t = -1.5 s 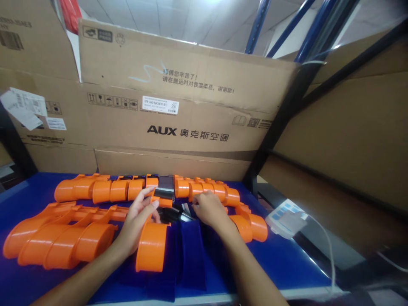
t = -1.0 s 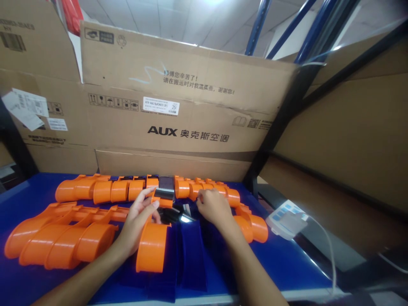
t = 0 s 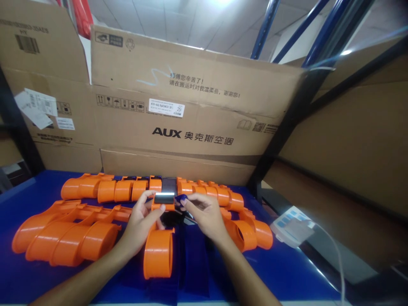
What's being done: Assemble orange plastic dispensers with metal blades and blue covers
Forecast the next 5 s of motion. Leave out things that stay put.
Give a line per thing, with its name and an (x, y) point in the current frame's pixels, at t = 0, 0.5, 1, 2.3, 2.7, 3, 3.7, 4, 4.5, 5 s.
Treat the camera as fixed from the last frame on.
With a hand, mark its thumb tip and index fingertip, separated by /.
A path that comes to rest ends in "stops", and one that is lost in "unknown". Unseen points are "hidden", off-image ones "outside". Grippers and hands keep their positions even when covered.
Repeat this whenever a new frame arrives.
orange plastic dispenser: (159, 242) (159, 239) (159, 240) (163, 252) (159, 245) (153, 229) (155, 228) (157, 232) (157, 235) (159, 231)
small blue end cover: (181, 202) (178, 200) (176, 205) (172, 216) (165, 207) (152, 192) (150, 192) (155, 196) (152, 197) (150, 197)
long blue cover sheet: hidden hidden hidden hidden hidden hidden (178, 222) (179, 219) (180, 216) (185, 213)
left hand: (166, 204)/(159, 193) (165, 201)/(158, 191) (165, 202)/(159, 192) (175, 219)/(180, 201) (166, 205)/(175, 198) (152, 192)/(166, 191) (154, 191)/(165, 196) (157, 195)/(168, 197) (153, 197)/(166, 196) (151, 196)/(169, 196)
right hand: (180, 199)/(181, 203) (181, 201)/(177, 203) (176, 207)/(179, 213) (175, 212)/(175, 199) (182, 198)/(174, 197) (181, 210)/(184, 214) (188, 207)/(191, 214) (187, 194)/(192, 206) (185, 193)/(185, 202) (185, 199)/(188, 198)

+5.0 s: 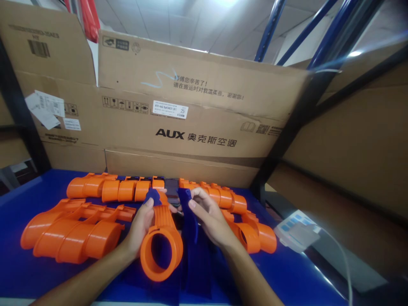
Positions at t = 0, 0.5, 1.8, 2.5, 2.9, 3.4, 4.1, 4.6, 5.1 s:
orange plastic dispenser: (162, 231) (179, 220) (172, 198) (160, 204) (177, 213) (148, 209) (130, 229) (126, 230) (126, 230)
small blue end cover: (153, 197) (159, 214) hidden hidden hidden hidden hidden hidden hidden
long blue cover sheet: (188, 214) (186, 207) (182, 212) (180, 212) (190, 193) (166, 201) hidden hidden hidden
left hand: (154, 196)/(172, 197) (163, 214)/(156, 191) (167, 210)/(159, 193) (160, 212)/(153, 186) (180, 241)/(179, 202) (141, 229)/(153, 199) (116, 242)/(143, 215) (116, 252)/(140, 220) (94, 240)/(118, 221)
right hand: (188, 200)/(190, 200) (183, 216)/(182, 202) (176, 222)/(179, 197) (174, 223)/(182, 193) (195, 196)/(184, 198) (210, 194)/(184, 198) (215, 193)/(186, 203) (209, 193)/(185, 203) (208, 193)/(186, 204)

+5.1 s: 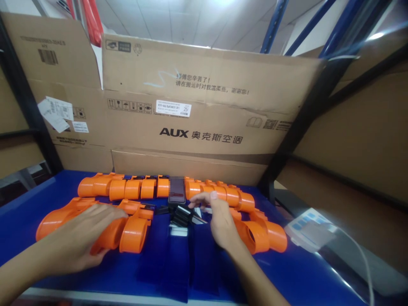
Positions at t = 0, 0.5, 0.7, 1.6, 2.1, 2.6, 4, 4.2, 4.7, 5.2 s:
orange plastic dispenser: (112, 233) (171, 235) (186, 237) (168, 231) (168, 231) (169, 232) (170, 239) (170, 241) (170, 235) (169, 235)
left hand: (104, 237)/(126, 218) (153, 249)/(167, 252) (177, 264)/(193, 248) (171, 198)/(172, 202) (172, 199)/(171, 202) (172, 199)/(171, 202) (178, 204)/(180, 208) (176, 205)/(184, 206) (172, 202)/(172, 205) (172, 200)/(172, 202)
right hand: (213, 191)/(191, 202) (192, 196)/(185, 199) (198, 190)/(196, 202) (184, 231)/(183, 227) (183, 232)/(186, 226) (183, 231)/(186, 225) (193, 196)/(197, 183) (191, 197)/(196, 182) (196, 190)/(195, 191) (194, 193)/(194, 194)

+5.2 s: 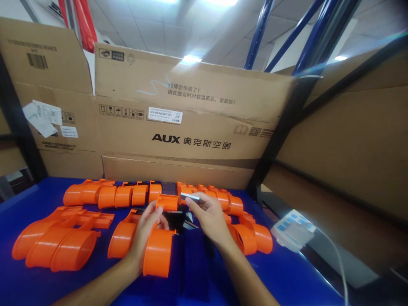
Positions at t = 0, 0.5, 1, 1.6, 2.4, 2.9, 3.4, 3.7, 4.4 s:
orange plastic dispenser: (159, 241) (159, 242) (159, 243) (161, 243) (168, 243) (163, 241) (161, 244) (158, 245) (158, 248)
metal blade: (190, 196) (189, 198) (188, 198) (187, 197) (182, 196) (177, 195) (179, 196) (180, 197) (178, 202)
left hand: (163, 206)/(163, 208) (163, 206)/(165, 210) (163, 207)/(164, 211) (166, 207)/(165, 214) (170, 209)/(171, 211) (166, 208)/(165, 210) (166, 207)/(166, 215) (166, 206)/(164, 218) (169, 209)/(167, 218)
right hand: (185, 198)/(185, 199) (184, 199)/(184, 200) (184, 200)/(184, 204) (184, 201)/(184, 204) (181, 202)/(186, 182) (189, 194)/(187, 195) (188, 196)/(188, 197) (188, 198)/(189, 199) (186, 203)/(187, 204)

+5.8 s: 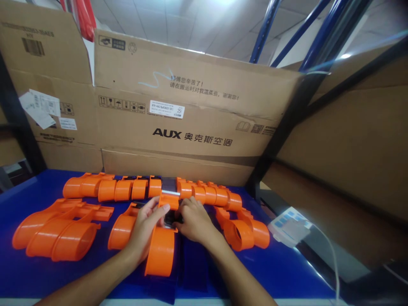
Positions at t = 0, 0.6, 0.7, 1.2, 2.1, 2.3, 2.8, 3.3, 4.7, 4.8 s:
glossy black clip: hidden hidden hidden (187, 187) (169, 196) (170, 197) (170, 197) (171, 197) (166, 198) (166, 197)
right hand: (175, 222)/(178, 217) (173, 224)/(177, 222) (173, 224)/(177, 222) (188, 193)/(188, 188) (192, 194)/(188, 189) (198, 204)/(196, 205) (198, 207)/(193, 201) (194, 202)/(192, 204) (183, 198)/(194, 194) (183, 197)/(192, 190)

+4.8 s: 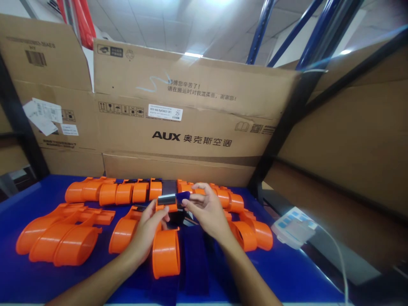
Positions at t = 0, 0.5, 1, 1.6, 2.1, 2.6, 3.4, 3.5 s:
orange plastic dispenser: (166, 241) (166, 243) (166, 244) (164, 246) (168, 253) (166, 247) (162, 239) (163, 238)
small blue end cover: (183, 199) (182, 206) (180, 210) (188, 211) (178, 217) (170, 211) (158, 201) (157, 201)
left hand: (169, 206)/(166, 209) (170, 207)/(168, 208) (171, 207)/(170, 207) (172, 207)/(172, 208) (180, 221)/(183, 207) unknown
right hand: (183, 199)/(192, 192) (180, 206)/(186, 214) (178, 211)/(187, 217) (185, 203)/(187, 206) (179, 206)/(179, 202) (183, 201)/(182, 210) (175, 234)/(180, 227) (174, 228)/(179, 224)

